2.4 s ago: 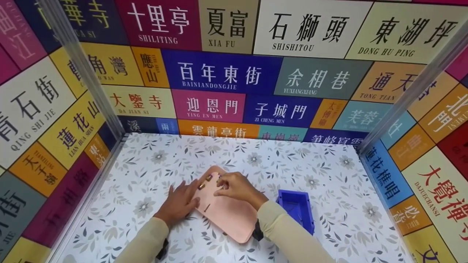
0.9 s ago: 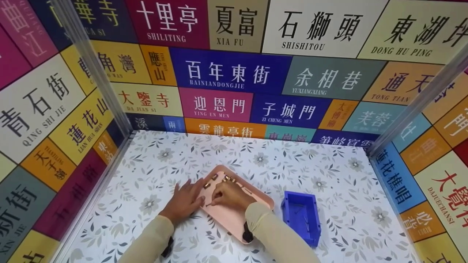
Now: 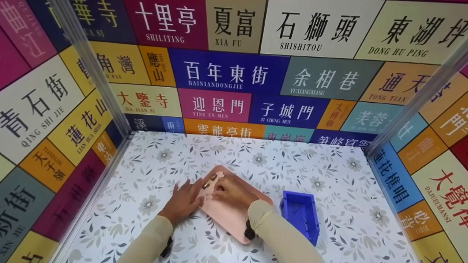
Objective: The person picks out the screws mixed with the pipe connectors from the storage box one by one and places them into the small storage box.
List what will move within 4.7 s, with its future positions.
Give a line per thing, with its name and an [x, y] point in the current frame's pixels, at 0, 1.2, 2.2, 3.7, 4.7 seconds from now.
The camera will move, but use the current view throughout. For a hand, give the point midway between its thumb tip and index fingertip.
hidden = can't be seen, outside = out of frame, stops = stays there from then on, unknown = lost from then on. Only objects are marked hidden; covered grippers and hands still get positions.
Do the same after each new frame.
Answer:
small dark screw: [208, 195] [234, 177] [284, 179] [302, 188] [302, 191]
right hand: [218, 190] [243, 176] [294, 178] [312, 187] [313, 189]

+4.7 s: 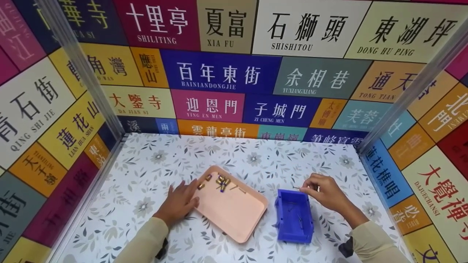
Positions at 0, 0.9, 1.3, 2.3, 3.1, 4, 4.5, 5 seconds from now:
small dark screw: [296, 188] [294, 193] [287, 214] stops
right hand: [306, 186] [305, 189] [304, 190] [250, 182] [226, 179] [221, 184] stops

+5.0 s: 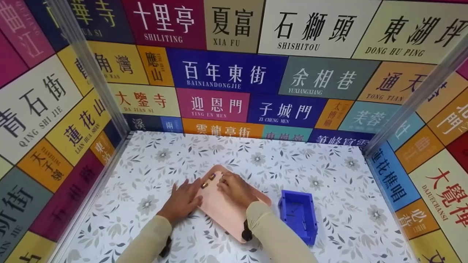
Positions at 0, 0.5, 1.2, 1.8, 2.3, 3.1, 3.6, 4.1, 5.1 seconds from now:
small dark screw: hidden [218, 176] [236, 168] [266, 168] [287, 183] [296, 189] [290, 206] [290, 206] hidden
right hand: [223, 180] [223, 174] [242, 166] [273, 165] [294, 180] [303, 186] [305, 188] [296, 187] [232, 169]

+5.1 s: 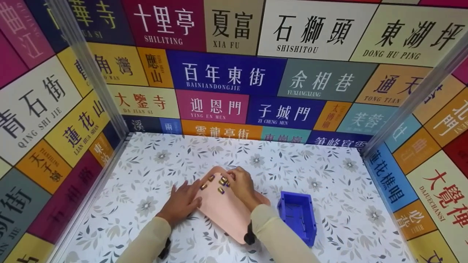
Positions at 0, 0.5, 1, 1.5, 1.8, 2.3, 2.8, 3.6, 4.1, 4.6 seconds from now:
thin metal screw: hidden hidden hidden hidden hidden hidden hidden [220, 181] [222, 174] [236, 167]
right hand: [231, 170] [230, 173] [233, 176] [230, 178] [228, 180] [225, 180] [227, 181] [225, 179] [231, 173] [249, 166]

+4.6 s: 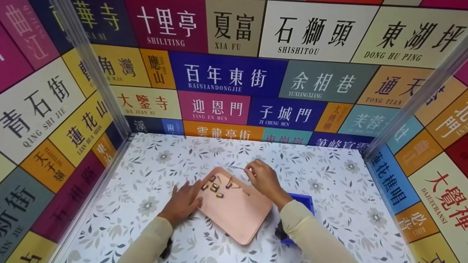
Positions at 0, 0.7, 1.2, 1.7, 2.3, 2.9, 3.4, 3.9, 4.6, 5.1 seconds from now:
thin metal screw: [237, 167] [286, 185] [294, 196] [293, 198] [291, 207] hidden hidden hidden hidden hidden
right hand: [250, 167] [294, 185] [303, 194] [303, 196] [302, 196] [267, 183] [239, 170] [233, 175] [237, 171] [233, 170]

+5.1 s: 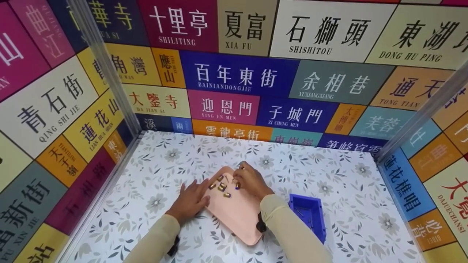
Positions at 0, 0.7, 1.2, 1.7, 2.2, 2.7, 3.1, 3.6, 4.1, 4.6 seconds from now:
small dark screw: [234, 179] [236, 178] [241, 176] [252, 175] [274, 173] [298, 183] [309, 190] [312, 196] stops
right hand: [241, 170] [241, 173] [247, 172] [258, 171] [279, 171] [303, 180] [314, 188] [319, 194] stops

